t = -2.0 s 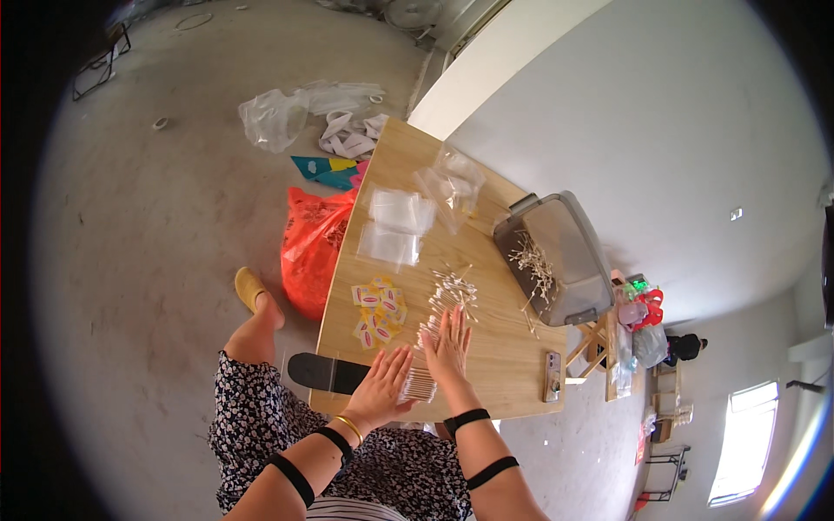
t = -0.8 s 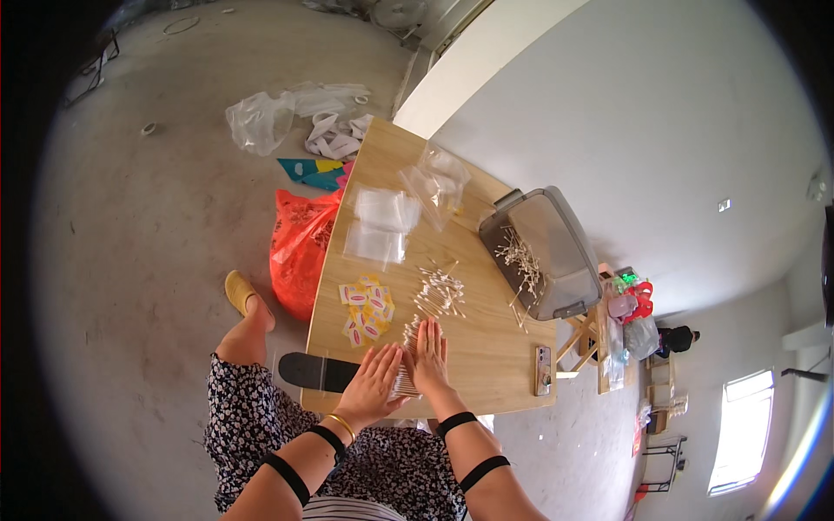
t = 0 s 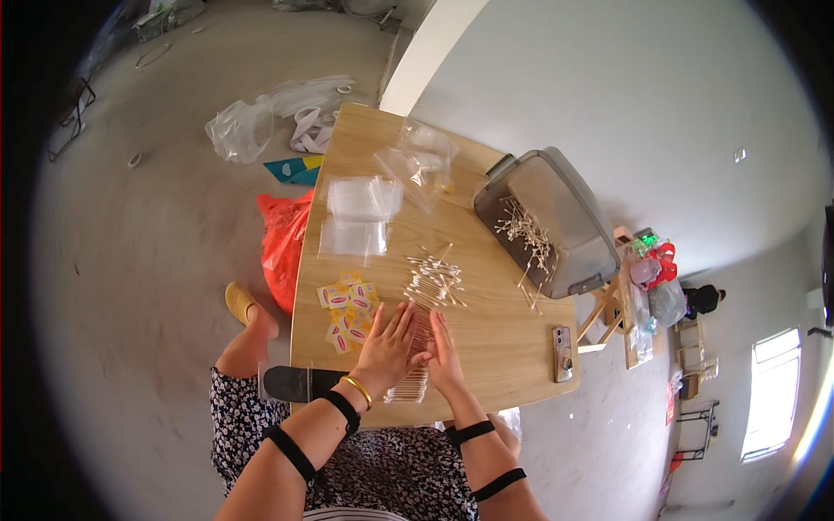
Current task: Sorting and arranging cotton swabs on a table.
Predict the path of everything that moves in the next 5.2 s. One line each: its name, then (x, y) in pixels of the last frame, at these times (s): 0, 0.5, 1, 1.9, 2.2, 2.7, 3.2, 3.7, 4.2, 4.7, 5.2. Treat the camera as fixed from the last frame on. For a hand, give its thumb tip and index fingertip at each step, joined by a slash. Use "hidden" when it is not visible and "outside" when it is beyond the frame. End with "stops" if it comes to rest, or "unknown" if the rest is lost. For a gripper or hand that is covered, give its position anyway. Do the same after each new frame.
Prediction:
small bunch of cotton swabs: (434, 279) (434, 279) (434, 279) (434, 279) (434, 279) (434, 279) (433, 275) (412, 266) (404, 260) (408, 262) (430, 274)
left hand: (429, 358)/(415, 312) (413, 363)/(403, 318) (412, 357)/(410, 318) (417, 347)/(411, 297) (415, 332)/(409, 283) (417, 319)/(417, 275) (428, 297)/(437, 267) (424, 273)/(419, 269) (401, 223)/(400, 224) (409, 239)/(412, 236) (430, 278)/(435, 239)
right hand: (425, 342)/(433, 311) (426, 326)/(429, 304) (419, 331)/(427, 309) (439, 358)/(458, 342) stops

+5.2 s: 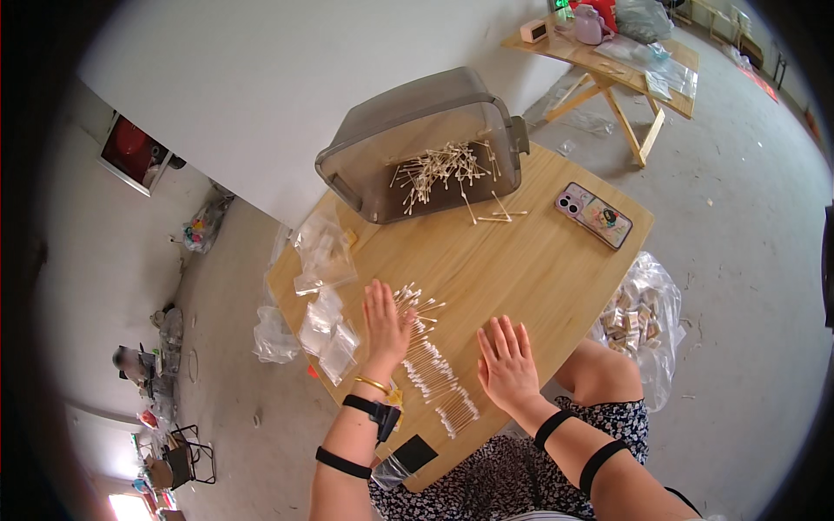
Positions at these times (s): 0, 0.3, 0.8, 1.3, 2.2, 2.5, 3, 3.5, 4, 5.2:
small bunch of cotton swabs: (410, 306) (410, 300) (414, 297) (407, 300) (412, 299) (410, 301) (406, 293) (404, 297) (402, 297) (397, 282)
left hand: (412, 309)/(384, 283) (422, 294)/(385, 273) (413, 310)/(401, 312) (401, 309)/(396, 315) (392, 296)/(397, 289) (416, 302)/(398, 276) (423, 288)/(393, 263) (367, 299)/(359, 287) (382, 289)/(374, 274) (419, 287)/(382, 265)

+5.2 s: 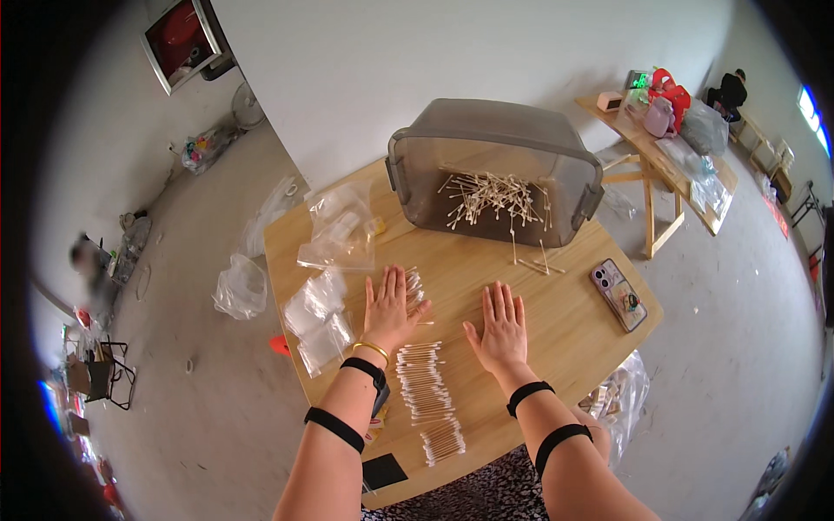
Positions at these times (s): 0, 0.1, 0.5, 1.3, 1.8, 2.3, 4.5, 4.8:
small bunch of cotton swabs: (408, 289) (405, 287) (411, 299) (410, 302) (407, 301) (407, 302) stops
left hand: (429, 303)/(397, 266) (426, 299)/(396, 262) (435, 334)/(416, 286) (422, 334)/(395, 270) (406, 341)/(396, 329) (415, 335)/(408, 312) (435, 320)/(408, 275) (441, 337)/(412, 291)

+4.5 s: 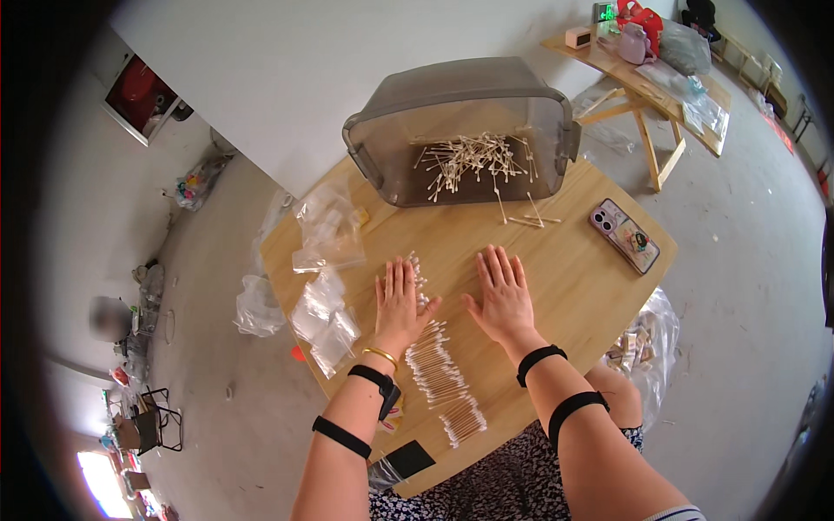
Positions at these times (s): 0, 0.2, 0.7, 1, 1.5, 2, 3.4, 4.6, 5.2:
left hand: (438, 297)/(402, 258) (446, 313)/(410, 273) (437, 292)/(404, 256) (436, 298)/(405, 261) unknown

